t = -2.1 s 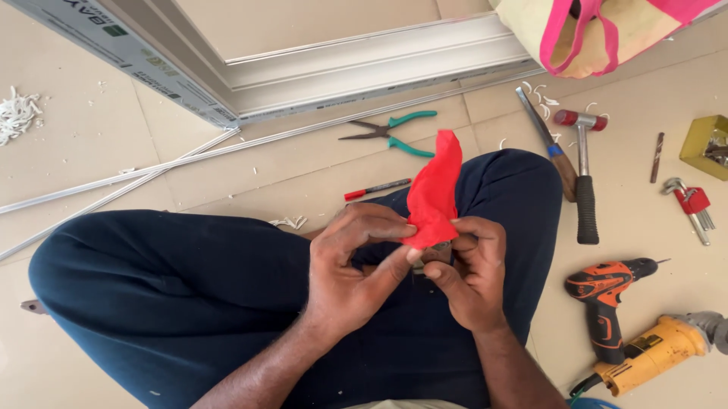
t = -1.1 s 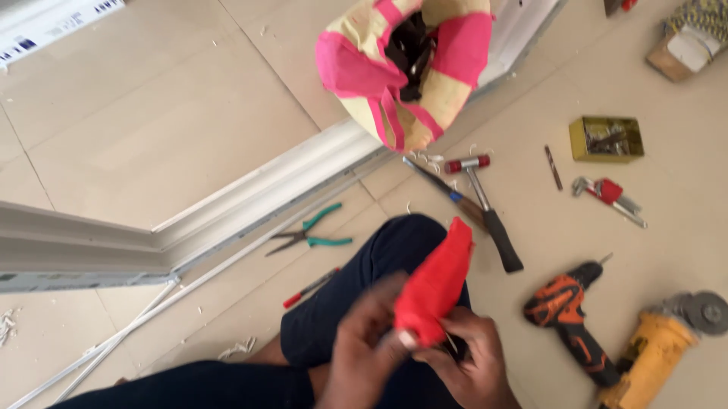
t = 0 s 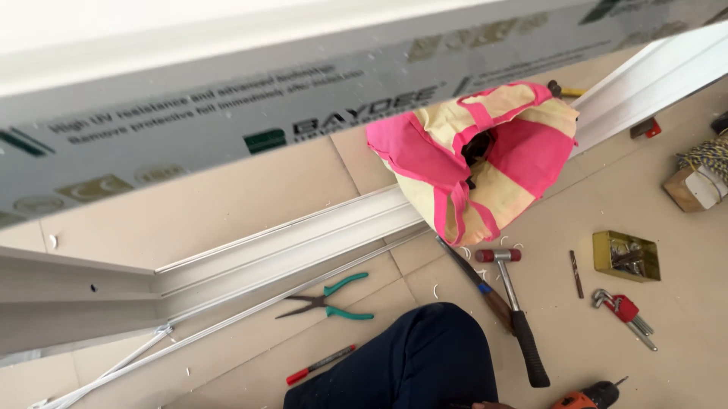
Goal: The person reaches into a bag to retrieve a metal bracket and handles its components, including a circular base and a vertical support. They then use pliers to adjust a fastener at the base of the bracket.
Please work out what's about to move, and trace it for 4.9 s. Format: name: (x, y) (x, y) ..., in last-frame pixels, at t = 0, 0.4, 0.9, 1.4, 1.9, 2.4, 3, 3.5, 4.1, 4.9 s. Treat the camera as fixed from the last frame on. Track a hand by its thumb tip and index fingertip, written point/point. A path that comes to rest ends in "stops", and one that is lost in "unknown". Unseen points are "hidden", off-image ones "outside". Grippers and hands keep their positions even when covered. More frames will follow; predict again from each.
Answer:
red fabric pouch: outside outside outside outside outside (494, 360) (445, 308) (400, 266) (393, 260) (358, 288)
rectangular steel bracket without base: hidden hidden (467, 404) (466, 392) (456, 388) hidden hidden (444, 353) (429, 346) (450, 353)
left hand: (475, 394)/(478, 378) outside/(473, 390) outside outside (443, 402)/(450, 405) outside/(474, 360) (470, 388)/(460, 355) (412, 329)/(380, 283) (399, 308)/(362, 266) (368, 308)/(370, 297)
right hand: (487, 375)/(472, 363) outside/(522, 387) outside outside outside/(475, 400) outside/(489, 381) (462, 381)/(468, 346) (428, 367)/(443, 328) (426, 358)/(446, 336) (464, 362)/(474, 324)

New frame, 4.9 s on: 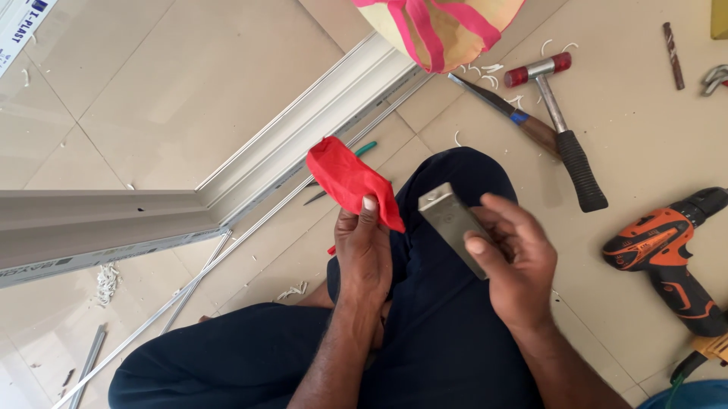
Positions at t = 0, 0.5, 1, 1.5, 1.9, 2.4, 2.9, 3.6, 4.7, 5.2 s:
red fabric pouch: (353, 182) (374, 212) (400, 228) (393, 224) (395, 227) (398, 232) (411, 239) (402, 223) (440, 250) (454, 270)
rectangular steel bracket without base: (457, 231) (480, 245) (461, 263) (513, 244) (480, 281) (467, 290) (491, 280) (477, 287) (507, 302) hidden
left hand: (366, 199)/(373, 188) (380, 215)/(390, 212) (407, 236)/(418, 236) (392, 229)/(399, 226) (399, 228)/(407, 225) (405, 234)/(414, 231) (424, 254)/(426, 235) (437, 264)/(416, 224) (486, 321)/(460, 269) (499, 341)/(485, 288)
right hand: (473, 238)/(489, 194) (449, 270)/(451, 216) (428, 257)/(461, 234) (486, 260)/(521, 211) (461, 296)/(493, 249) (451, 295)/(474, 269) (466, 295)/(494, 247) (460, 305)/(485, 244) (530, 283)/(527, 239) (470, 280)/(461, 248)

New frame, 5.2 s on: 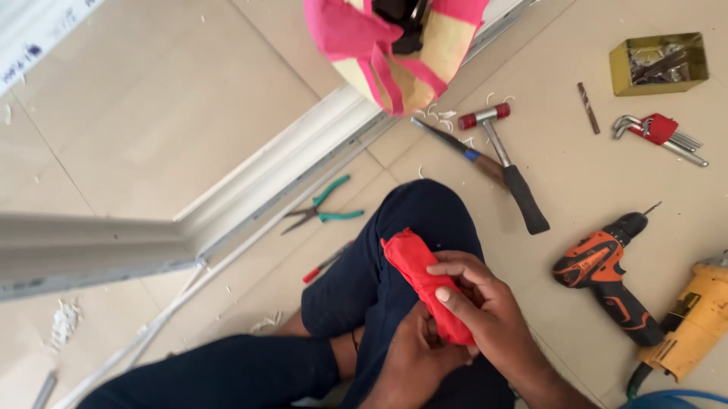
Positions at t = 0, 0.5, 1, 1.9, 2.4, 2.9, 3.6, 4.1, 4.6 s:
red fabric pouch: (430, 284) (438, 117) hidden hidden hidden hidden hidden hidden hidden
slotted steel bracket with round base: hidden hidden hidden hidden (436, 15) (406, 234) (324, 288) (322, 292) (317, 296)
round steel cover with rectangular hole: hidden hidden hidden hidden hidden (378, 242) (292, 297) (278, 312) (272, 316)
pink and cream cloth bag: (394, 34) (394, 34) (405, 26) (401, 28) (399, 5) (351, 83) stops
left hand: (472, 350)/(458, 301) (448, 291)/(452, 266) (455, 283)/(450, 264) (449, 277)/(446, 265) (443, 273)/(449, 243) (334, 300)/(299, 217) (303, 333)/(263, 268) (283, 346)/(261, 266) (275, 340)/(262, 270)
right hand: (443, 290)/(434, 264) (460, 114)/(460, 82) (380, 13)/(382, 2) outside (434, 4)/outside (447, 221)/(443, 200) (356, 235)/(339, 224) (349, 233)/(334, 224) (340, 239)/(325, 227)

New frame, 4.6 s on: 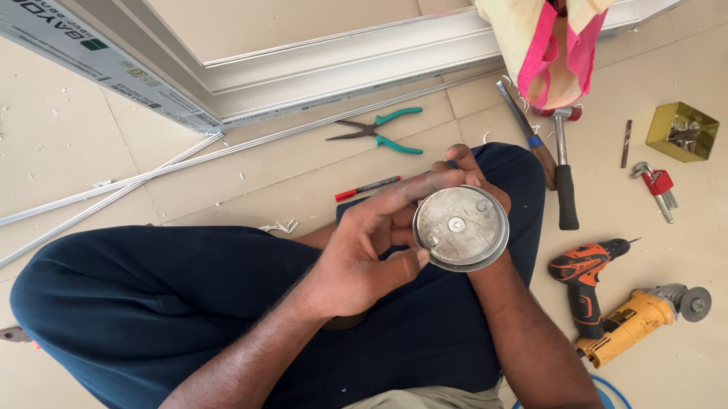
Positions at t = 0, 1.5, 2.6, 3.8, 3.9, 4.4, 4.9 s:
slotted steel bracket with round base: (458, 226) (435, 218) (390, 208) (446, 210) (450, 211) (464, 242) (456, 232)
round steel cover with rectangular hole: (463, 232) (443, 222) (518, 299) (453, 317) stops
left hand: (423, 260)/(449, 175) (442, 226)/(414, 152) (330, 156)/(358, 151) (426, 233)/(433, 170) (430, 238)/(438, 177) (446, 264)/(456, 209) (439, 251)/(449, 196)
right hand: (478, 175)/(451, 156) (447, 241)/(473, 211) (494, 328)/(532, 256) (502, 226)/(478, 189) (506, 224)/(472, 196) (485, 211)/(452, 165) (490, 209)/(448, 173)

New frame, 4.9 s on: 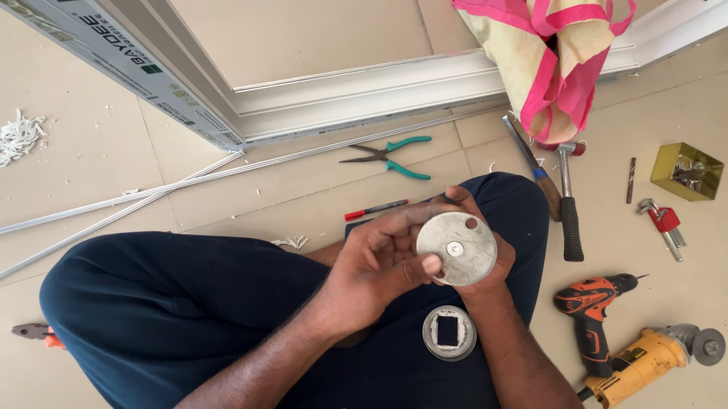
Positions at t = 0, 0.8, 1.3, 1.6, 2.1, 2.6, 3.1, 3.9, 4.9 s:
slotted steel bracket with round base: (456, 249) (451, 240) (437, 221) (440, 219) (463, 186) (452, 197) (465, 200) (440, 218) (441, 217)
left hand: (440, 262)/(451, 211) (433, 254)/(444, 207) (433, 249)/(444, 212) (433, 252)/(444, 216) (422, 245)/(435, 238) (447, 274)/(439, 266) (449, 271)/(446, 268) (409, 212)/(419, 213) (417, 227)/(420, 231)
right hand: (490, 230)/(450, 194) (479, 225)/(435, 204) (476, 236)/(463, 216) (467, 230)/(465, 224) (454, 256)/(469, 249) (450, 283)/(466, 264) (456, 274)/(469, 269) (460, 220)/(455, 214) (462, 219)/(460, 214)

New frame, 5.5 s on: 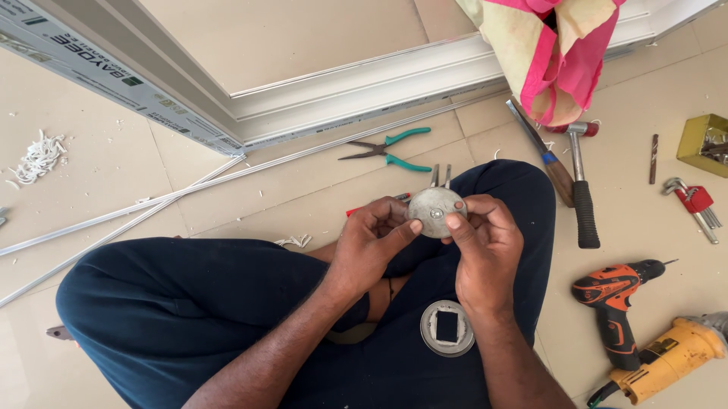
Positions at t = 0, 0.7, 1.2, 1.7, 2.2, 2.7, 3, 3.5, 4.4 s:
slotted steel bracket with round base: (438, 208) (430, 200) (377, 210) (371, 201) (390, 212) (394, 211) (389, 201) (394, 196) (358, 208)
left hand: (418, 224)/(418, 222) (384, 190)/(411, 200) (365, 189)/(380, 172) (370, 211)/(359, 160) (394, 253)/(381, 179) (398, 251)/(384, 179) (397, 243)/(378, 178) (397, 237)/(377, 172) (356, 212)/(346, 177)
right hand: (450, 215)/(458, 208) (436, 245)/(448, 237) (416, 261)/(420, 244) (396, 253)/(406, 198) (384, 272)/(420, 179) (384, 265)/(420, 178) (380, 262)/(414, 180) (385, 261)/(417, 178) (383, 274)/(404, 186)

